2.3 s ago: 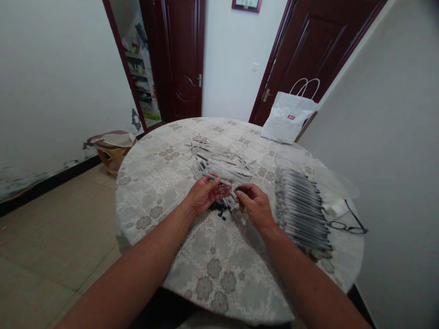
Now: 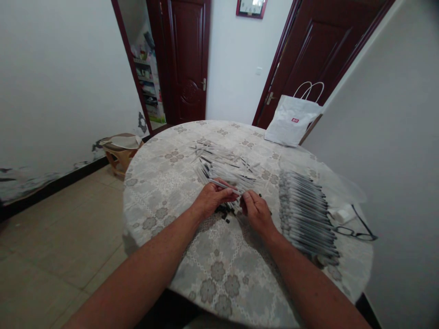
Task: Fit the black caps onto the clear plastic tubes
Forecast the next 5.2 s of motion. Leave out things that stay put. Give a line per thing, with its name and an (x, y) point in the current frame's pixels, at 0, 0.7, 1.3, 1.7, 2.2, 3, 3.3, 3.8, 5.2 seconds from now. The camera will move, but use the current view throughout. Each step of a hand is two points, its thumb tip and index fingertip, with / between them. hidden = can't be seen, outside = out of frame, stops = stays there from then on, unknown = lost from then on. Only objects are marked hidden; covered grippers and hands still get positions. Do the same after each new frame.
clear plastic pen tube: (226, 186) (228, 187) (228, 188) (231, 188) (251, 179) (249, 179) (249, 178) (250, 179) (232, 182)
left hand: (233, 190)/(230, 189) (233, 190)/(230, 188) (232, 189)/(231, 190) (230, 189)/(229, 188) (228, 196)/(233, 193) (234, 196)/(235, 192) (235, 194)/(237, 193) (238, 191)/(239, 189) (221, 174)/(220, 173)
right hand: (245, 195)/(242, 204) (243, 196)/(241, 198) (242, 197)/(240, 199) (244, 197)/(240, 195) (265, 185)/(263, 183) (260, 187)/(256, 185) (260, 187)/(256, 186) (261, 187)/(257, 186) (247, 192)/(244, 194)

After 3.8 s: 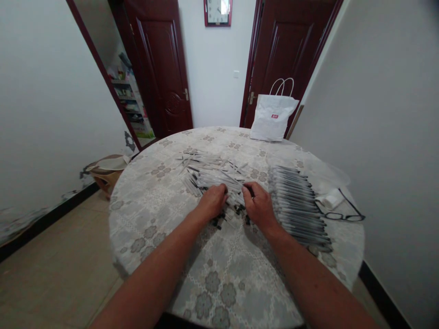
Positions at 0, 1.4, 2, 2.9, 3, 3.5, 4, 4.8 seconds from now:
clear plastic pen tube: (235, 182) (217, 188) (226, 197) (280, 178) hidden hidden hidden hidden
thin pen refill: hidden hidden hidden hidden hidden hidden (218, 197) (224, 204)
left hand: (227, 196)/(227, 193) (206, 182)/(205, 181) (221, 195)/(220, 193) (198, 181)/(198, 182) (198, 182)/(198, 183) (198, 182)/(198, 183) (212, 188)/(213, 187) (196, 179)/(198, 183)
right hand: (245, 189)/(242, 188) (233, 196)/(230, 199) (233, 203)/(233, 202) (282, 182)/(279, 181) (264, 184)/(262, 183) (227, 186)/(227, 185) (221, 199)/(219, 196) (235, 215)/(236, 217)

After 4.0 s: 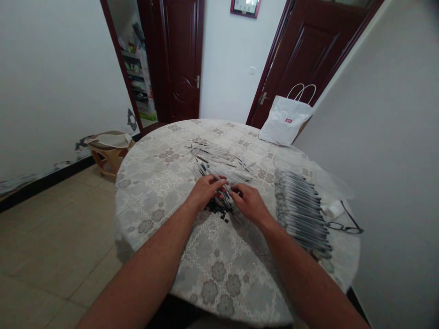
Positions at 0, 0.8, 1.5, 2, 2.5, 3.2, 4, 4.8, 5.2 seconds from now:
clear plastic pen tube: (219, 181) (216, 178) (219, 178) (220, 178) (227, 186) (215, 175) (209, 173) (216, 176) (223, 181)
thin pen refill: (229, 190) (233, 198) (235, 193) (234, 190) hidden hidden hidden hidden hidden
left hand: (227, 181)/(226, 180) (211, 169)/(210, 173) (215, 171)/(215, 176) (219, 173)/(219, 176) (228, 183)/(230, 185) (214, 172)/(217, 175) (212, 170)/(212, 173) (220, 174)/(220, 176) (227, 180)/(227, 179)
right hand: (232, 192)/(229, 190) (243, 210)/(244, 212) (245, 204)/(246, 206) (245, 200)/(244, 202) (243, 189)/(242, 192) (249, 204)/(245, 200) (248, 202)/(246, 199) (243, 203)/(242, 202) (242, 187)/(241, 186)

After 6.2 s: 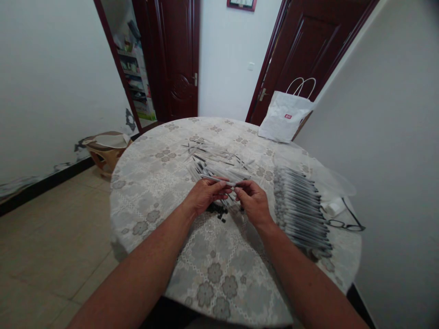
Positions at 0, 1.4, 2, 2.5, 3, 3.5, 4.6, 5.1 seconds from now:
clear plastic pen tube: (221, 183) (224, 184) (223, 187) (224, 188) (228, 183) (229, 181) (249, 174) (234, 177)

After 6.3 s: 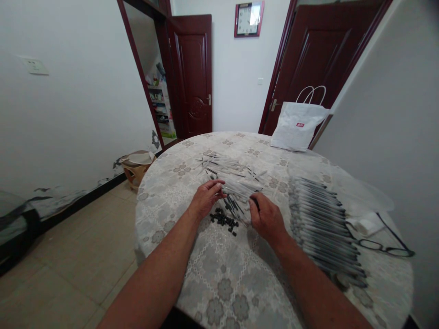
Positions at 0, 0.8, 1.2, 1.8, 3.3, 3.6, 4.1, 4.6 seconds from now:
clear plastic pen tube: (235, 191) (231, 194) (231, 193) (299, 187) hidden hidden hidden hidden
clear plastic pen tube: hidden hidden hidden hidden hidden (235, 192) (229, 193) (223, 187)
left hand: (222, 184)/(224, 183) (222, 183)/(223, 180) (225, 183)/(225, 181) (230, 187)/(229, 189) (227, 187)/(227, 191) (228, 188)/(228, 191) (230, 188)/(231, 190) (214, 178)/(216, 183)
right hand: (252, 202)/(249, 201) (243, 206)/(241, 207) (242, 203)/(243, 206) (295, 193)/(292, 191) (254, 198)/(257, 196) (258, 196)/(259, 196) (242, 208)/(243, 207) (249, 215)/(251, 214)

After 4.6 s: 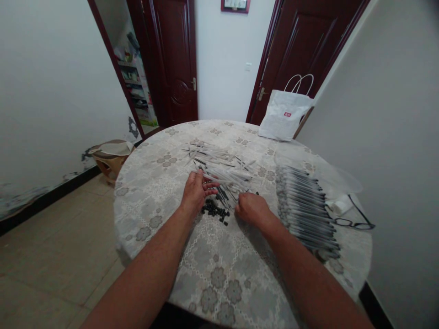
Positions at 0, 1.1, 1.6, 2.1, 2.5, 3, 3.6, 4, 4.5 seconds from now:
thin pen refill: (231, 196) (230, 190) (227, 185) hidden hidden hidden hidden hidden hidden
left hand: (204, 169)/(205, 175) (211, 172)/(212, 177) (223, 182)/(224, 183) (215, 176)/(217, 179) (214, 175)/(215, 178) (214, 175)/(215, 179) (218, 178)/(219, 180) (221, 179)/(222, 179) (222, 180)/(223, 179)
right hand: (240, 205)/(241, 203) (239, 198)/(239, 200) (234, 190)/(233, 188) (247, 185)/(245, 185) (242, 199)/(235, 196) (233, 209)/(230, 207) (232, 191)/(230, 189) (232, 186)/(231, 185) (232, 186)/(234, 184)

